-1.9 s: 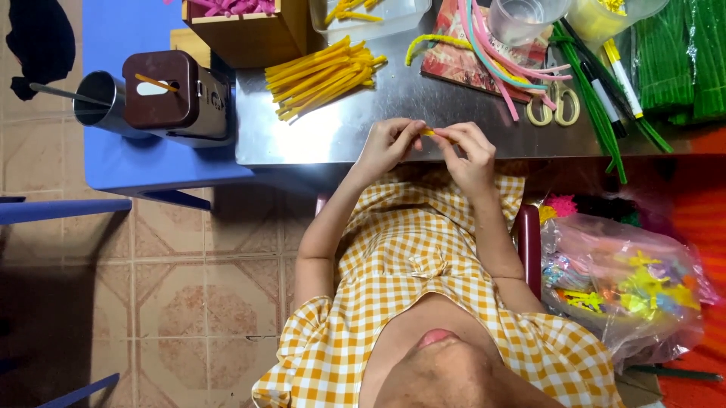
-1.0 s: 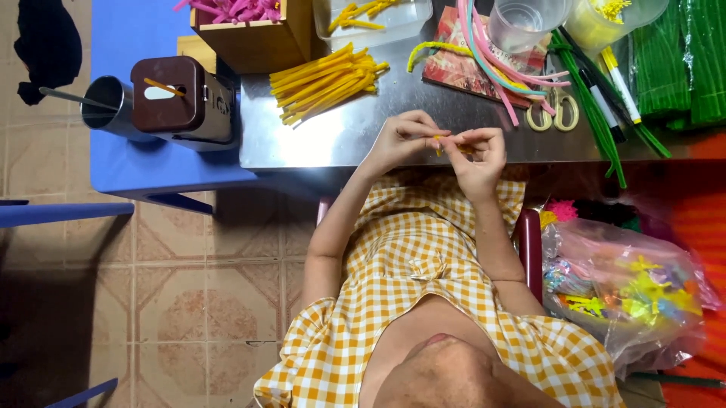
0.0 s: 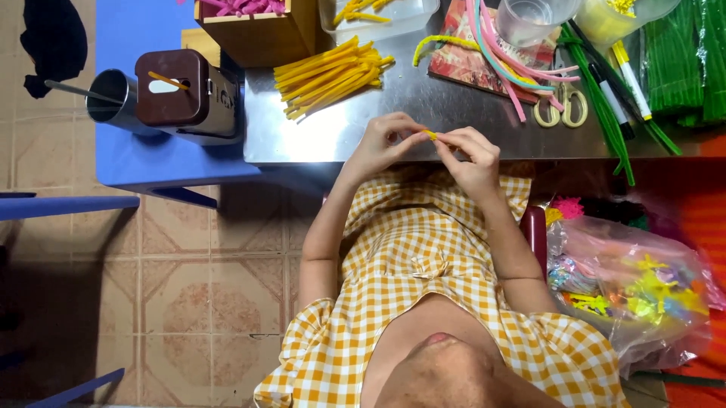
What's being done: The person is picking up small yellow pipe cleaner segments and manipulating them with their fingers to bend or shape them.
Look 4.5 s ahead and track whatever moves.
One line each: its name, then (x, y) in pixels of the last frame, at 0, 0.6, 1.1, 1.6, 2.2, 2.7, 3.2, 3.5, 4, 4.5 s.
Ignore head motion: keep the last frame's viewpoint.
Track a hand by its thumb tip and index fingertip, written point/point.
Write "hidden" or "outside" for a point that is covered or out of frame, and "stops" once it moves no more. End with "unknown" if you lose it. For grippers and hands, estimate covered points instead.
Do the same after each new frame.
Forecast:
yellow pipe cleaner segment: (431, 135) (435, 144) (440, 139) (436, 126) (435, 145) (430, 112) (427, 121) (431, 130) stops
left hand: (428, 134)/(429, 130) (427, 139)/(432, 138) (431, 142)/(433, 136) (428, 129)/(431, 129) (430, 138)/(433, 140) (433, 117)/(433, 112) (415, 124)/(420, 120) (424, 129)/(428, 130) (432, 135)/(430, 135) (439, 129)/(438, 131)
right hand: (437, 137)/(435, 135) (437, 142)/(435, 138) (434, 135)/(439, 138) (433, 131)/(436, 133) (438, 141)/(436, 142) (433, 123)/(433, 119) (434, 123)/(430, 120) (436, 125)/(433, 122) (443, 126)/(439, 127) (441, 126)/(440, 127)

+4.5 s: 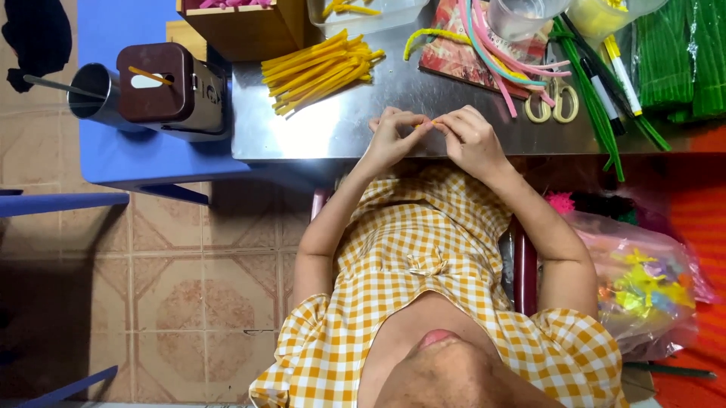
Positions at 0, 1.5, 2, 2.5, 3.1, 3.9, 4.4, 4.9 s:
yellow pipe cleaner segment: (431, 125) (430, 134) (430, 128) (414, 118) (428, 134) (433, 145) (427, 159) (411, 164)
left hand: (434, 124)/(433, 125) (436, 133)/(434, 131) (434, 133)/(433, 126) (417, 114)/(418, 117) (421, 132)/(419, 130) (420, 146)/(421, 161) (410, 163)/(406, 162) (409, 162)/(409, 164)
right hand: (436, 121)/(435, 122) (431, 130)/(434, 129) (437, 118)/(434, 120) (415, 132)/(418, 116) (429, 132)/(425, 131) (421, 145)/(423, 146) (411, 160)/(414, 163) (413, 165)/(411, 164)

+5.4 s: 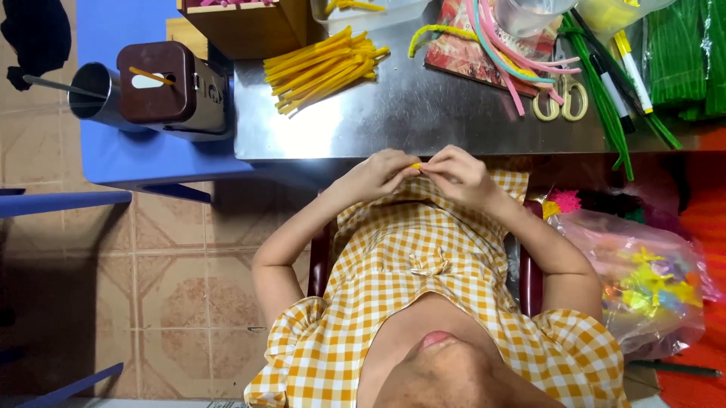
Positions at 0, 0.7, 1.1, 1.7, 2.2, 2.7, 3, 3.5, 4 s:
yellow pipe cleaner segment: (416, 167) (422, 176) (415, 181) (400, 27) hidden hidden hidden hidden hidden
yellow pipe cleaner segment: hidden hidden hidden hidden hidden (356, 72) (382, 89) (429, 128) (440, 159)
yellow pipe cleaner segment: hidden hidden hidden hidden hidden (354, 109) (327, 107) (335, 112) (335, 112)
left hand: (418, 170)/(422, 165) (415, 171)/(415, 172) (413, 180)/(411, 176) (344, 67)/(344, 42) (333, 50)/(332, 53) (363, 64)/(361, 61) (388, 86)/(391, 80) (408, 123)/(416, 115) (430, 158)/(434, 148)
right hand: (422, 169)/(420, 166) (422, 176)/(421, 177) (416, 182)/(413, 186) (414, 24)/(412, 28) (398, 34)/(392, 19) (397, 78)/(385, 72) (393, 94)/(393, 57) (417, 127)/(413, 118) (442, 162)/(441, 160)

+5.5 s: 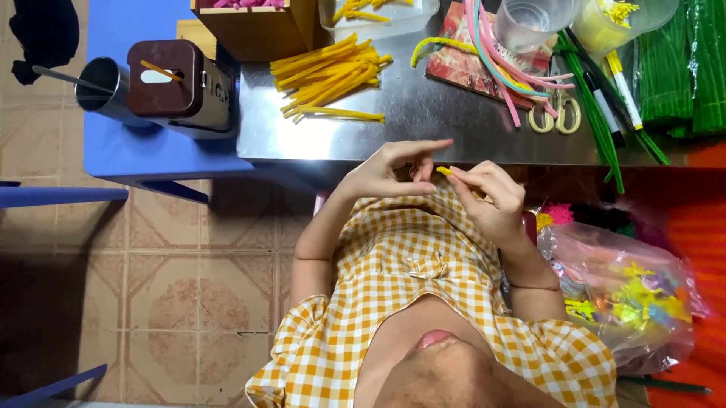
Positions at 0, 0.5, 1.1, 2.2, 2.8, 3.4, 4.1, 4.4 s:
yellow pipe cleaner segment: (445, 171) (440, 179) (450, 176) (464, 164) (453, 190) (467, 170) (446, 214) (443, 217)
left hand: (434, 191)/(450, 149) (445, 187)/(455, 168) (443, 174)/(460, 166) (457, 195)/(462, 172) (452, 185)/(453, 176) (445, 188)/(446, 161) (435, 175)/(441, 172) (439, 178)/(443, 178)
right hand: (447, 171)/(449, 169) (445, 177)/(449, 178) (448, 175)/(452, 177) (464, 162)/(468, 165) (448, 176)/(457, 170) (466, 171)/(472, 170) (449, 202)/(450, 208) (447, 204)/(446, 210)

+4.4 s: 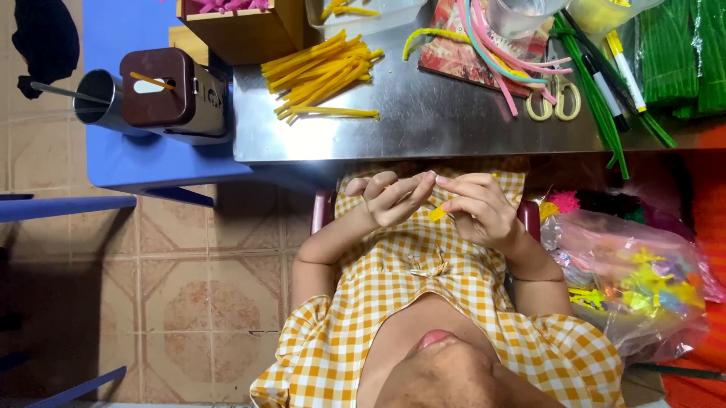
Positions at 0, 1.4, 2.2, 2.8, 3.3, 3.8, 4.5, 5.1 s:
yellow pipe cleaner segment: (439, 213) (457, 203) (445, 194) (438, 200) (430, 205) (427, 208) (447, 165) (445, 179)
left hand: (433, 174)/(436, 174) (395, 165)/(400, 168) (391, 154)/(402, 178) (344, 161)/(348, 160) (346, 123)/(354, 144) (350, 133)/(367, 152) (452, 167)/(456, 156) (447, 158)/(445, 171)
right hand: (442, 200)/(442, 206) (456, 197)/(461, 199) (440, 196)/(447, 188) (441, 199)/(438, 195) (435, 203)/(430, 200) (431, 207)/(425, 205) (456, 170)/(454, 164) (446, 172)/(443, 166)

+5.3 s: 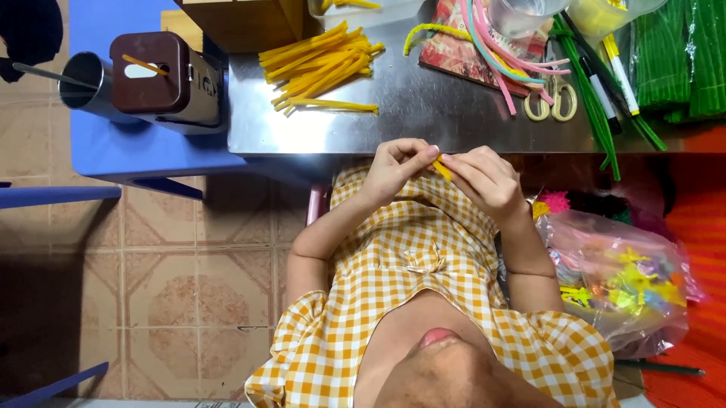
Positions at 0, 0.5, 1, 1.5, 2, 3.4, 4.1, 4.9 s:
yellow pipe cleaner segment: (441, 170) (452, 157) (451, 137) (443, 129) (446, 134) (448, 140) stops
left hand: (439, 150)/(437, 164) (440, 156)/(443, 154) (440, 150)/(443, 140) (432, 137)/(436, 135) (444, 141)/(443, 133) (438, 150)/(425, 153) (440, 145)/(433, 142) (443, 143)/(444, 148)
right hand: (445, 167)/(442, 160) (444, 157)/(450, 157) (442, 139)/(450, 154) (442, 137)/(440, 130) (450, 137)/(444, 139) (444, 135)/(443, 137) (443, 146)/(443, 146) (452, 142)/(451, 137)

